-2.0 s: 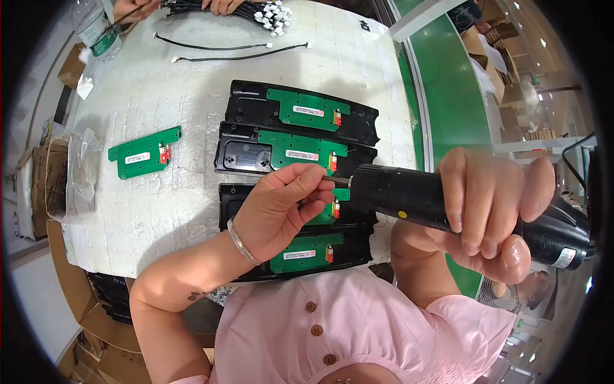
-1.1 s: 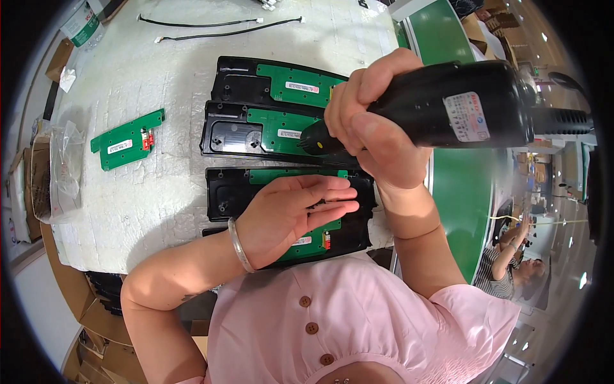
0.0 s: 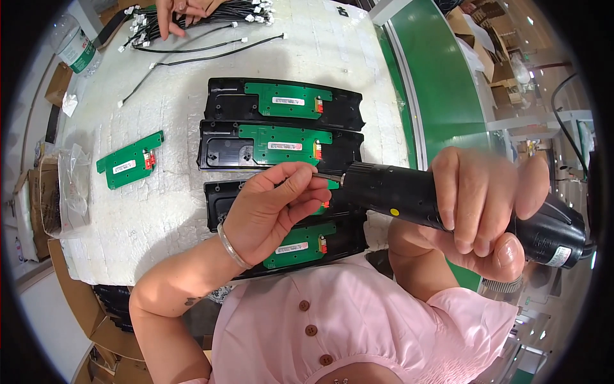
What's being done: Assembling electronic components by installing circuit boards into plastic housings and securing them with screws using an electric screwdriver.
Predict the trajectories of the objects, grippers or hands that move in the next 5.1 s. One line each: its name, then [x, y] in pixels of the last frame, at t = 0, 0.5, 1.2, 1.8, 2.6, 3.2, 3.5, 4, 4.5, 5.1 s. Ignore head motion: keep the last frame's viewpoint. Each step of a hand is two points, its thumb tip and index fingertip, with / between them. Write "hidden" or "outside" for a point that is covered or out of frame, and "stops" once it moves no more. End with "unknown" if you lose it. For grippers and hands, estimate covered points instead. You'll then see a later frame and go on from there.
black electric screwdriver: [459, 204] [448, 226] [416, 129] [432, 140] [431, 105] [425, 93] [430, 94] [474, 291] [450, 309] [427, 163]
handful of small black screws: hidden hidden [273, 171] [283, 178] [294, 185] hidden hidden hidden hidden [321, 273]
left hand: [299, 167]/[314, 171] [293, 163]/[305, 174] [273, 143]/[291, 145] [285, 153]/[294, 144] [293, 160]/[316, 162] [292, 161]/[302, 158] [291, 160]/[301, 157] [324, 224]/[336, 224] [305, 243]/[325, 247] [315, 250]/[335, 248]
right hand: [503, 243]/[524, 207] [479, 282]/[516, 248] [386, 125]/[395, 100] [410, 141]/[420, 112] [410, 96]/[418, 77] [393, 93]/[396, 76] [399, 96]/[406, 80] [492, 340]/[526, 315] [470, 349]/[501, 324] [382, 166]/[384, 141]

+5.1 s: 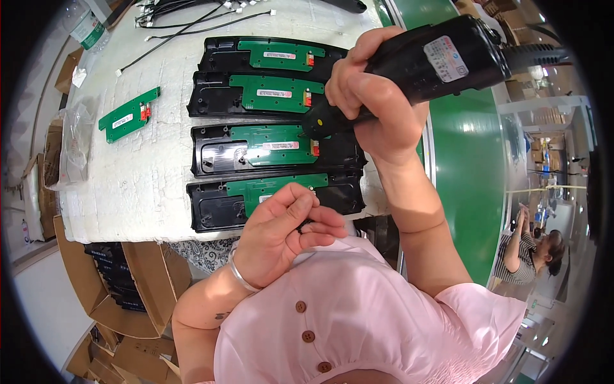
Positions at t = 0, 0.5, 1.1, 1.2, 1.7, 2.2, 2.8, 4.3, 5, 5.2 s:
black electric screwdriver: [408, 75] [405, 77] [449, 210] [446, 210] [365, 61] [324, 40] [429, 212] [399, 218] [335, 200] [282, 24]
handful of small black screws: [305, 224] hidden hidden hidden [305, 217] hidden hidden hidden [253, 215] [264, 215]
left hand: [299, 195]/[322, 196] [286, 184]/[295, 177] [276, 169]/[293, 172] [275, 171]/[292, 175] [300, 199]/[322, 188] [287, 206]/[300, 198] [259, 182]/[274, 178] [239, 186]/[255, 179] [234, 190]/[276, 177] [252, 191]/[285, 174]
right hand: [357, 79]/[357, 56] [361, 90]/[370, 64] [491, 274]/[538, 205] [495, 281]/[536, 213] [318, 74]/[313, 43] [268, 72]/[271, 54] [476, 301]/[537, 226] [481, 316]/[542, 197] [336, 188]/[373, 75] [233, 52]/[225, 26]

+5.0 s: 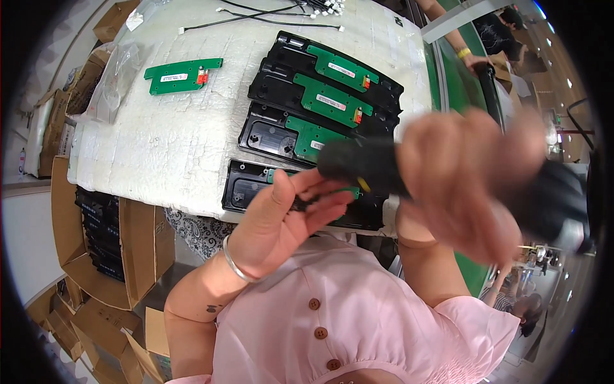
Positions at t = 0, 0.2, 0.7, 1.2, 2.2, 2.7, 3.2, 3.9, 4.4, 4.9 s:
black electric screwdriver: [451, 182] [408, 54] [387, 47] [416, 54] [476, 188] [431, 74] [420, 61] [489, 211] [495, 197] [461, 120]
handful of small black screws: [303, 203] [307, 206] [297, 210] [304, 203] [320, 189] hidden hidden hidden [331, 222] [342, 233]
left hand: [295, 173]/[332, 174] [307, 180]/[334, 174] [295, 178]/[314, 193] [281, 163]/[295, 159] [314, 157]/[341, 167] [331, 198]/[347, 198] [325, 187]/[335, 183] [325, 166]/[338, 173] [324, 191]/[353, 199] [347, 215]/[359, 219]
right hand: [456, 174]/[487, 121] [363, 55]/[362, 31] [330, 60]/[336, 42] [361, 67]/[371, 36] [498, 219]/[526, 169] [395, 71]/[394, 52] [378, 67]/[381, 55] [504, 267]/[537, 228] [497, 221]/[517, 177] [426, 116]/[426, 91]

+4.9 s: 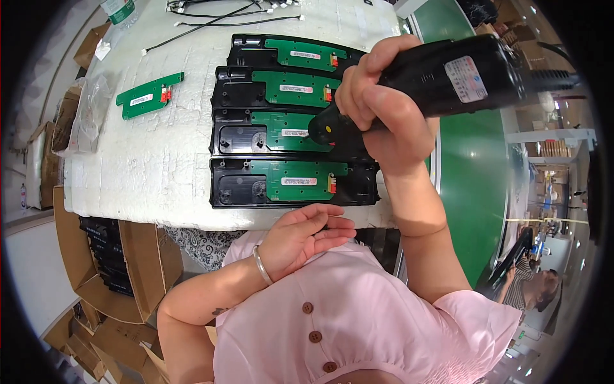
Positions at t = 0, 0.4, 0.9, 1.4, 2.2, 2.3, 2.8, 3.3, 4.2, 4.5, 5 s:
black electric screwdriver: [422, 88] [404, 80] [455, 159] [472, 200] [428, 96] [432, 98] [479, 207] [419, 60] [496, 194] [495, 204] [482, 158]
handful of small black screws: [322, 228] [323, 222] [323, 213] [324, 201] hidden hidden hidden [323, 217] hidden hidden [336, 199]
left hand: [325, 210]/[340, 212] [314, 204]/[322, 203] [299, 176]/[312, 175] [316, 165]/[345, 175] [318, 187]/[329, 181] [314, 180]/[325, 175] [314, 163]/[333, 169] [324, 193]/[340, 198] [312, 159]/[325, 157] [320, 157]/[333, 159] [333, 163]/[358, 174]
right hand: [375, 91]/[372, 63] [344, 93]/[353, 71] [471, 182]/[494, 128] [482, 233]/[512, 186] [380, 101]/[388, 83] [391, 102]/[401, 84] [502, 255]/[532, 210] [384, 55]/[382, 40] [526, 251]/[548, 200] [511, 255]/[541, 215] [474, 154]/[490, 123]

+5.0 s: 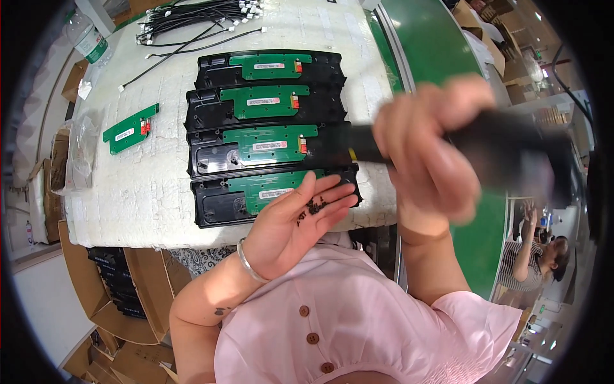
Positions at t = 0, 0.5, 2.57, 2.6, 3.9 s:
black electric screwdriver: [441, 149] [406, 68] [432, 224] [431, 227] [412, 218]
handful of small black screws: [313, 208] [275, 199] hidden hidden hidden
left hand: [304, 173]/[334, 180] [271, 172]/[290, 182] [283, 194]/[296, 199] [281, 195]/[295, 199] [286, 212]/[297, 205]
right hand: [430, 146]/[447, 106] [370, 70]/[369, 53] [478, 255]/[499, 215] [476, 263]/[500, 221] [445, 250]/[480, 186]

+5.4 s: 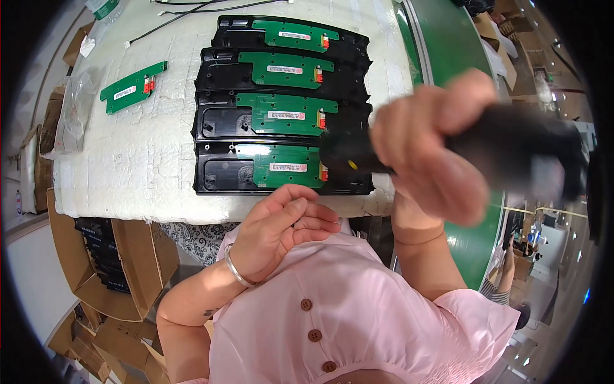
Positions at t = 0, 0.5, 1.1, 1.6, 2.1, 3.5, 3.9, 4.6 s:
black electric screwdriver: [456, 152] [462, 231] [450, 241] [435, 181] [451, 225] [447, 129] [480, 234] [410, 173]
handful of small black screws: hidden hidden hidden [288, 220] hidden [297, 208] [297, 217] [298, 231]
left hand: [302, 198]/[322, 197] [297, 189]/[311, 187] [309, 199]/[332, 196] [313, 217]/[325, 212] [306, 199]/[316, 192] [320, 206]/[328, 198] [306, 192]/[316, 189] [298, 214]/[318, 210]
right hand: [438, 149]/[454, 102] [480, 294]/[521, 252] [462, 307]/[497, 253] [402, 193]/[419, 156] [468, 276]/[503, 231] [419, 131]/[420, 107] [489, 294]/[519, 247] [372, 184]/[383, 130]

